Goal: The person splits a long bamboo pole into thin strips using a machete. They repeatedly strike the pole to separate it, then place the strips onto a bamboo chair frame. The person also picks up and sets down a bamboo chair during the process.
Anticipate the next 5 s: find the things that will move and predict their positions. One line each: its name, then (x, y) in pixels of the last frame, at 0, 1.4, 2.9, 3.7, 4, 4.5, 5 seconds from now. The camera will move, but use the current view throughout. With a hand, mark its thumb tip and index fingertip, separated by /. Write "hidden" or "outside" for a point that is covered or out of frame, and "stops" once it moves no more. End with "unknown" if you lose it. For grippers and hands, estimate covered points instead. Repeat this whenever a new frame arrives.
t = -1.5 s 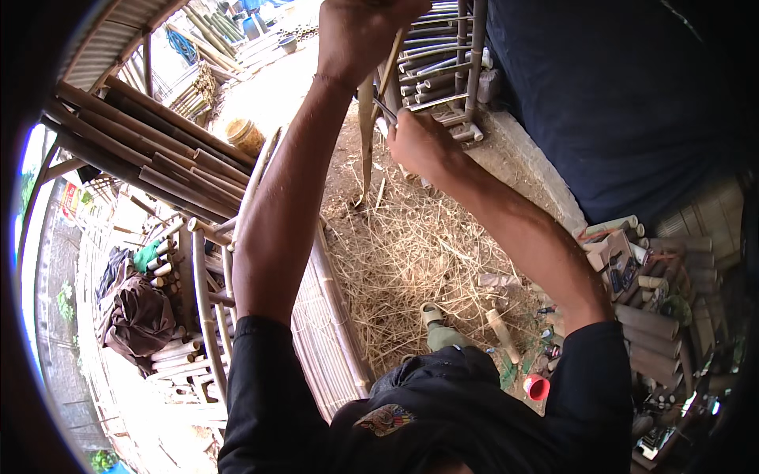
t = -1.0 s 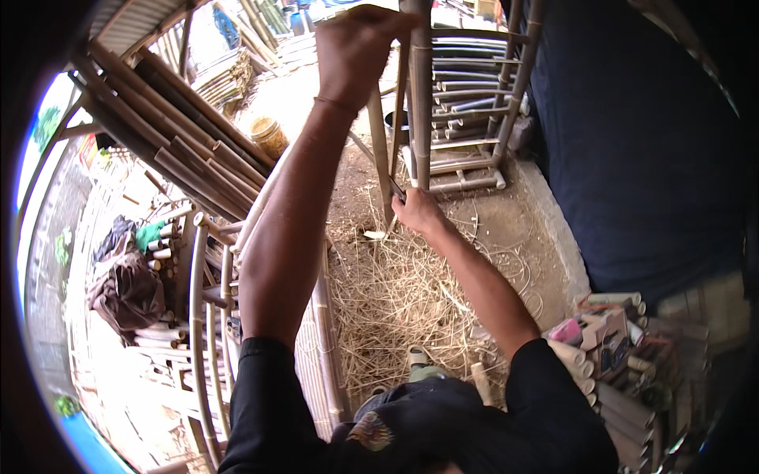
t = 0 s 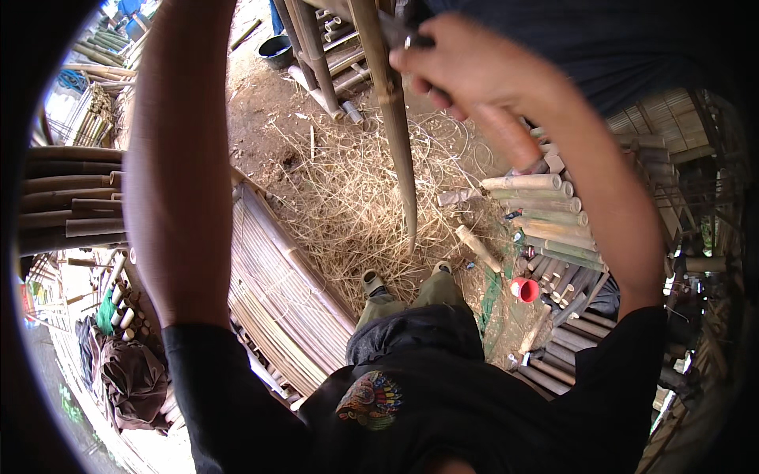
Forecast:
machete: (403, 36) (429, 76) (414, 213) (373, 204) (405, 237) (426, 222) (481, 201)
thin bamboo strip: hidden (456, 26) (424, 142) (399, 169) (393, 184) (379, 194) (397, 201)
long split bamboo pole: (389, 95) (414, 102) (267, 164) (278, 213) (285, 231) (288, 222) (320, 213)
right hand: (393, 69)/(412, 80) (442, 107)/(470, 118) (421, 239)/(427, 242) (393, 227)/(400, 226) (412, 257)/(416, 259) (429, 248)/(433, 248) (487, 226)/(487, 230)

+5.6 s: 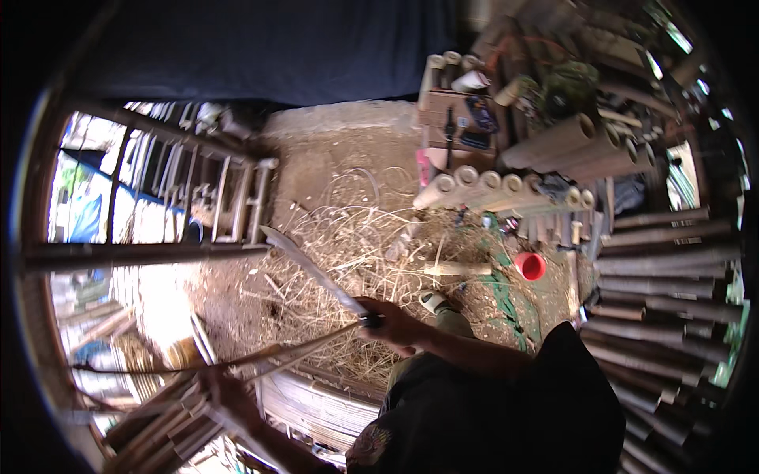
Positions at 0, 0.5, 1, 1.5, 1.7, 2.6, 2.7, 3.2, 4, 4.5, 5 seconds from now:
machete: (330, 284) (252, 336) (238, 304) (395, 207) (425, 218) (370, 221) (356, 251) (376, 396) (299, 371) (280, 344) (295, 378)
thin bamboo strip: (243, 361) (196, 414) (214, 338) (241, 287) (301, 272) (357, 292) (351, 291) (320, 356) (318, 374) (295, 346) (295, 358)
long split bamboo pole: (279, 361) (170, 312) (206, 253) stops
left hand: (218, 373)/(218, 373) (204, 411)/(212, 387) (293, 368)/(286, 342) (351, 326)/(361, 318) (380, 320)/(383, 312) (421, 331)/(429, 329) (418, 334)/(424, 332) (398, 399)/(388, 392) (408, 438)/(395, 433) (393, 433)/(380, 426) (380, 444)/(368, 437)
right hand: (358, 334)/(350, 302) (283, 387)/(284, 377) (284, 351)/(276, 332) (424, 220)/(428, 217) (452, 241)/(455, 232) (394, 223)/(402, 213) (380, 247)/(386, 232) (381, 382)/(381, 357) (316, 371)/(325, 347) (293, 341)/(299, 315) (303, 373)/(303, 345)

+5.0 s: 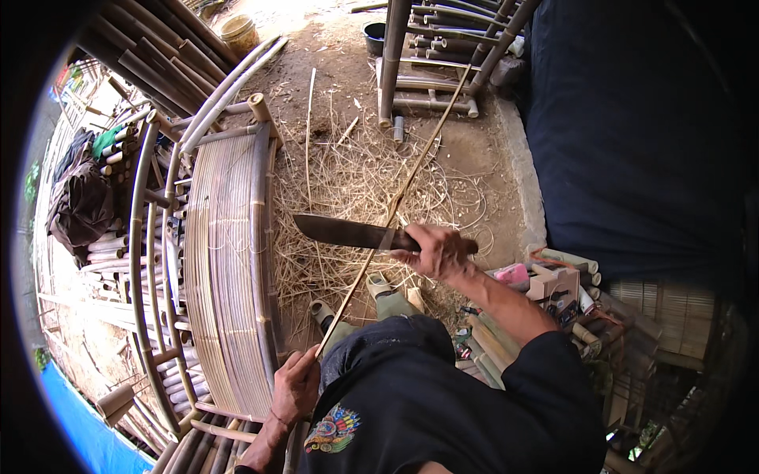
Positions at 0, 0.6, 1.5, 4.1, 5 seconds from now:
machete: (365, 236) (529, 95) (338, 213) (307, 259) (354, 175)
thin bamboo strip: (385, 228) (344, 236) (368, 190) (333, 214) (353, 232)
left hand: (314, 367)/(317, 350) (270, 383)/(275, 383) (321, 301)/(329, 286) (308, 313)/(321, 329) (321, 320)/(325, 337)
right hand: (394, 254)/(414, 239) (533, 121)/(540, 133) (363, 237)/(383, 227) (338, 274)/(365, 265) (371, 227)/(385, 229)

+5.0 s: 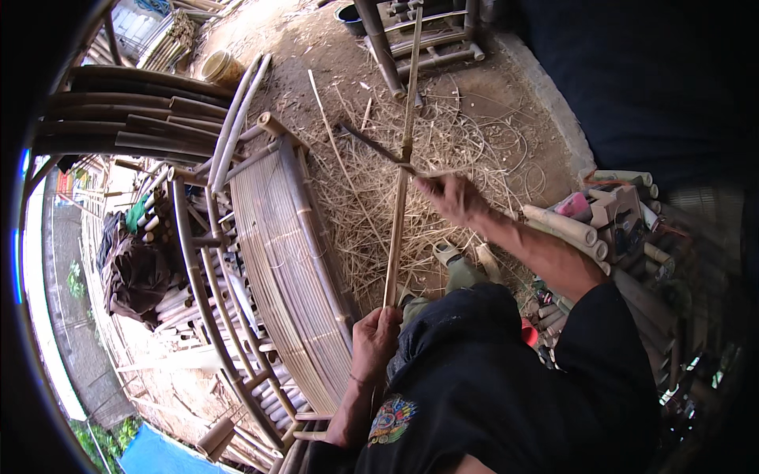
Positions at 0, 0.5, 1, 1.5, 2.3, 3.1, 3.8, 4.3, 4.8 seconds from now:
machete: (382, 152) (396, 241) (394, 233) (382, 233) (389, 208) (387, 227) (412, 188) (400, 147) (371, 93)
thin bamboo strip: (400, 207) (391, 260) (391, 230) (393, 219) (391, 212) (393, 218) (399, 219) (373, 207) (334, 167)
left hand: (392, 303)/(401, 318) (372, 323)/(382, 334) (382, 258)/(390, 270) (388, 234)/(397, 244) (387, 229)/(394, 238) (390, 237)/(398, 246) (396, 251)/(403, 264) (335, 342)/(341, 354) (311, 238)/(324, 233)
right hand: (415, 196)/(431, 194) (426, 255)/(438, 242) (413, 239)/(426, 243) (411, 234)/(416, 229) (407, 216)/(415, 218) (407, 230)/(411, 226) (424, 201)/(429, 202) (385, 166)/(389, 176) (367, 140)/(386, 143)

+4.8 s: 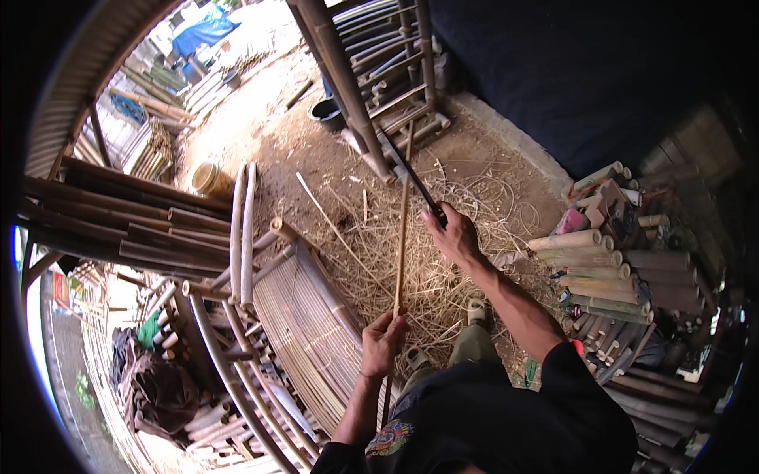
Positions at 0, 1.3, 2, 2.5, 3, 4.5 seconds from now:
machete: (414, 178) (456, 265) (531, 177) (513, 226) (420, 208) (463, 182)
thin bamboo strip: (402, 249) (467, 258) (466, 305) (345, 242) (192, 172) (454, 240)
left hand: (399, 316)/(406, 310) (443, 316)/(451, 316) (392, 410)/(401, 396) (310, 337)/(317, 317) unknown
right hand: (423, 220)/(435, 219) (482, 293)/(501, 285) (548, 223)/(556, 224) (498, 252)/(500, 264) (411, 267)/(391, 253) (484, 209)/(502, 209)

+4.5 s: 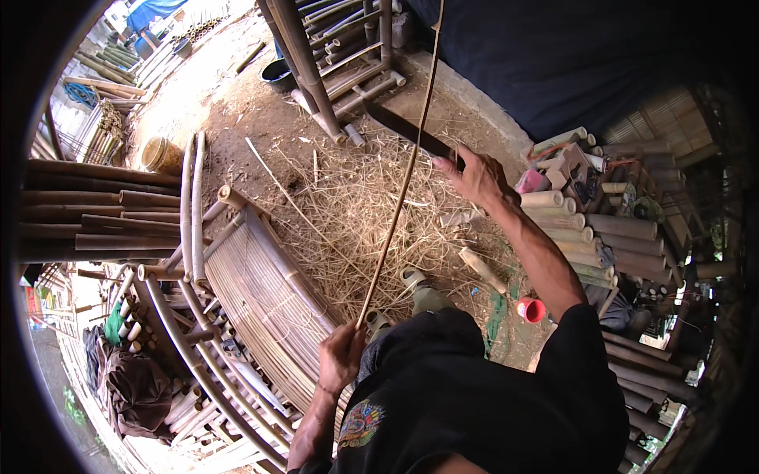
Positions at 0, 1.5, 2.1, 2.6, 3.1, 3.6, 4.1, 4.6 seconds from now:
machete: (413, 134) (392, 188) (457, 76) (406, 110) (367, 216) (388, 136) (432, 73) (334, 221)
thin bamboo strip: (403, 196) (389, 215) (415, 205) (400, 184) (385, 195) (376, 232) (389, 254) (320, 222)
left hand: (361, 335)/(361, 324) (375, 292)/(381, 274) (357, 383)/(372, 379) (368, 237)/(392, 211) (376, 277)/(380, 258) (363, 354)/(368, 336) (365, 428)/(367, 412) (337, 297)/(337, 293)
right hand: (436, 162)/(457, 163) (415, 221)/(433, 214) (484, 117)/(498, 122) (453, 155)/(472, 145) (403, 225)/(422, 204) (415, 164)/(432, 153) (447, 78)/(463, 93) (363, 234)/(383, 222)

